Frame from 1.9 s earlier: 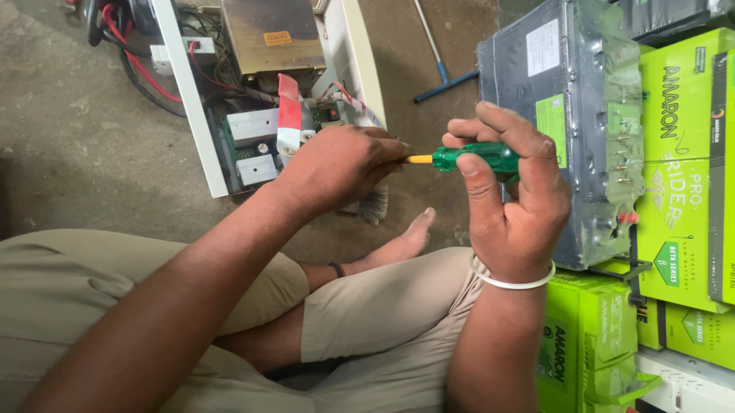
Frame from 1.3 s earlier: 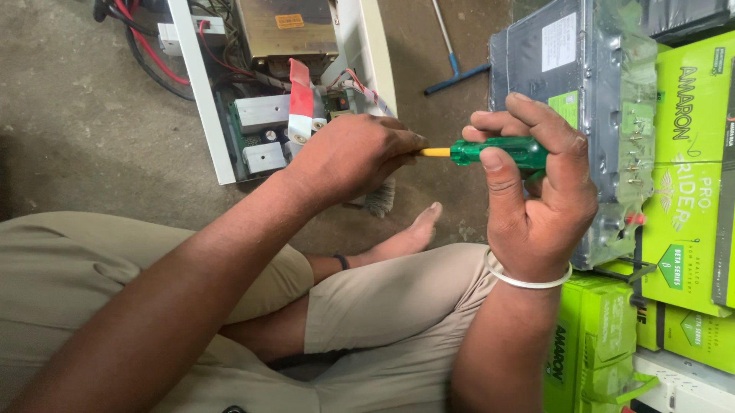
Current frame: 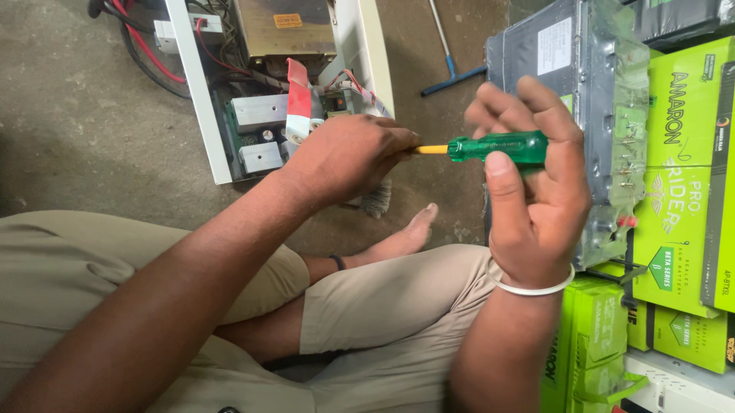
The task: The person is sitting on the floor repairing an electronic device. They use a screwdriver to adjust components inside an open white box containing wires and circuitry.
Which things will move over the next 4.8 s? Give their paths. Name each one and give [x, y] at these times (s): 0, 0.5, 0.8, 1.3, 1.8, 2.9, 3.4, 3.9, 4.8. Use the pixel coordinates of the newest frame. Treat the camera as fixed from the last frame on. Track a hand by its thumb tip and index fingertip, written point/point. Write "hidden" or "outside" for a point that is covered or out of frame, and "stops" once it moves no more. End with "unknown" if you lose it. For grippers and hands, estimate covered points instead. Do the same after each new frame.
screwdriver with green handle and yellow shaft: [434, 149] [452, 149] [451, 156] [450, 165] [441, 165] [442, 153] [436, 152] [425, 154] [478, 156]
left hand: [408, 157]/[414, 144] [264, 102]/[269, 65] [199, 63]/[189, 54] [157, 56]/[132, 38] [145, 51]/[115, 32] [151, 44]/[152, 41] [152, 49]/[154, 49] stops
right hand: [490, 145]/[534, 90] [516, 115]/[558, 77] [513, 128]/[568, 98] [509, 140]/[569, 101] [503, 170]/[549, 118] [499, 143]/[573, 105] [481, 144]/[568, 100] [486, 153]/[557, 97] [554, 145]/[666, 103]

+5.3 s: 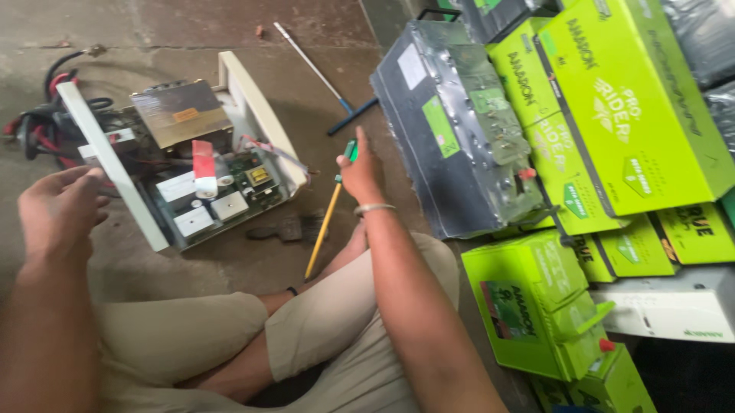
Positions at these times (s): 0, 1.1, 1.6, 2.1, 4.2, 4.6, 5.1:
small metal screw: hidden hidden hidden hidden [488, 92] [462, 91] [301, 195]
left hand: [94, 172]/[94, 170] [110, 174]/[111, 169] [119, 181]/[117, 175] [122, 188]/[119, 180] [137, 181]/[130, 171] [154, 161]/[144, 147] [286, 217]/[292, 191]
right hand: [342, 157]/[362, 126] [510, 121]/[511, 115] [494, 111]/[498, 107] [495, 106]/[500, 108] [489, 99]/[491, 90] [461, 97]/[460, 94] [309, 206]/[300, 206]

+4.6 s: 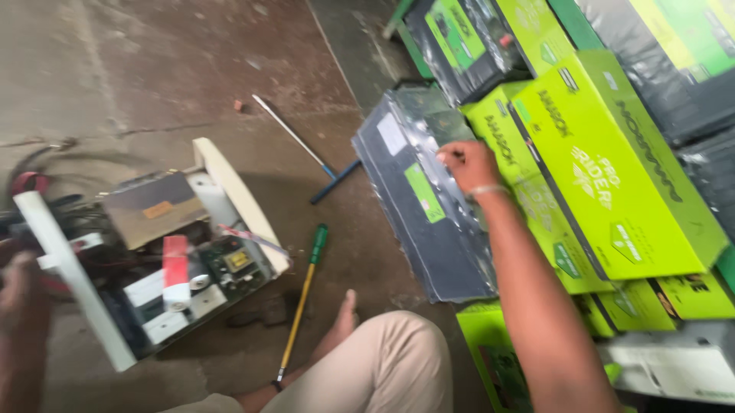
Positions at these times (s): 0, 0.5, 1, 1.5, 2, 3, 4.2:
small metal screw: [439, 154] [261, 298] [152, 258] [13, 207] [83, 209] hidden hidden
left hand: [100, 262]/[89, 248] [241, 333]/[248, 303] [113, 264]/[112, 244] outside/[10, 209] [69, 219]/[87, 215] [279, 276]/[281, 275] [302, 277]/[298, 275]
right hand: [438, 160]/[436, 156] [272, 305]/[263, 302] [306, 262]/[303, 249] [242, 210]/[240, 204] [271, 211]/[269, 213] [245, 218]/[249, 211] [250, 217]/[248, 219]

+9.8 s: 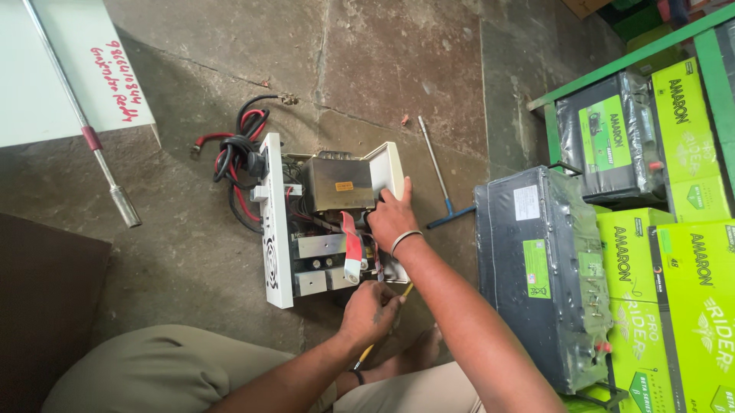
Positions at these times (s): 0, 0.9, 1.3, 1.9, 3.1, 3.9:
left hand: [400, 302]/[391, 302] [401, 301]/[391, 301] [402, 301]/[393, 303] [402, 301]/[391, 302] [399, 302]/[388, 301] [373, 345]/[367, 341]
right hand: [378, 222]/[377, 225] [379, 224]/[379, 224] [378, 221]/[377, 223] [378, 221]/[377, 224] [374, 226]/[374, 227] [387, 248]/[384, 241]

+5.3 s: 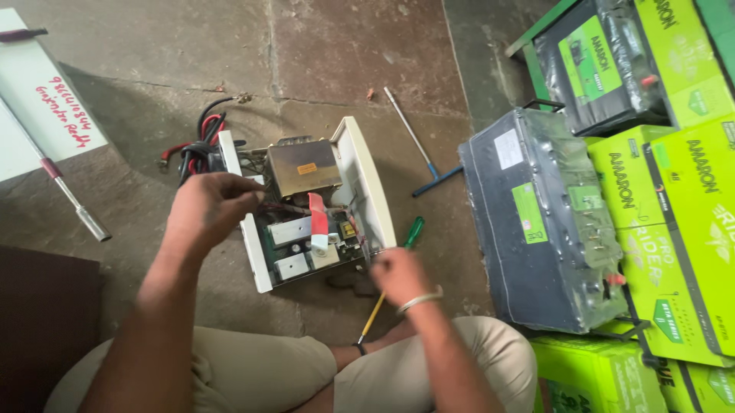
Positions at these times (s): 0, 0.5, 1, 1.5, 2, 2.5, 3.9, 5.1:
screwdriver with green handle and yellow shaft: [392, 278] [394, 282] [499, 257] [519, 242] [431, 203] [418, 207] [441, 209] [437, 208]
small metal screw: [264, 190] [269, 180] [275, 168] [328, 207] [269, 152] [265, 148] [290, 177] [291, 179]
left hand: [258, 195]/[258, 188] [237, 159]/[249, 156] [259, 172]/[270, 163] [315, 206]/[323, 199] [254, 155]/[261, 150] [253, 155]/[255, 146] [276, 178]/[284, 171] [281, 184]/[288, 176]
right hand: [376, 267]/[381, 263] [400, 263]/[410, 259] [496, 239]/[492, 237] [514, 247]/[516, 237] [425, 204]/[428, 201] [405, 211]/[407, 206] [452, 223]/[452, 215] [446, 221]/[441, 213]

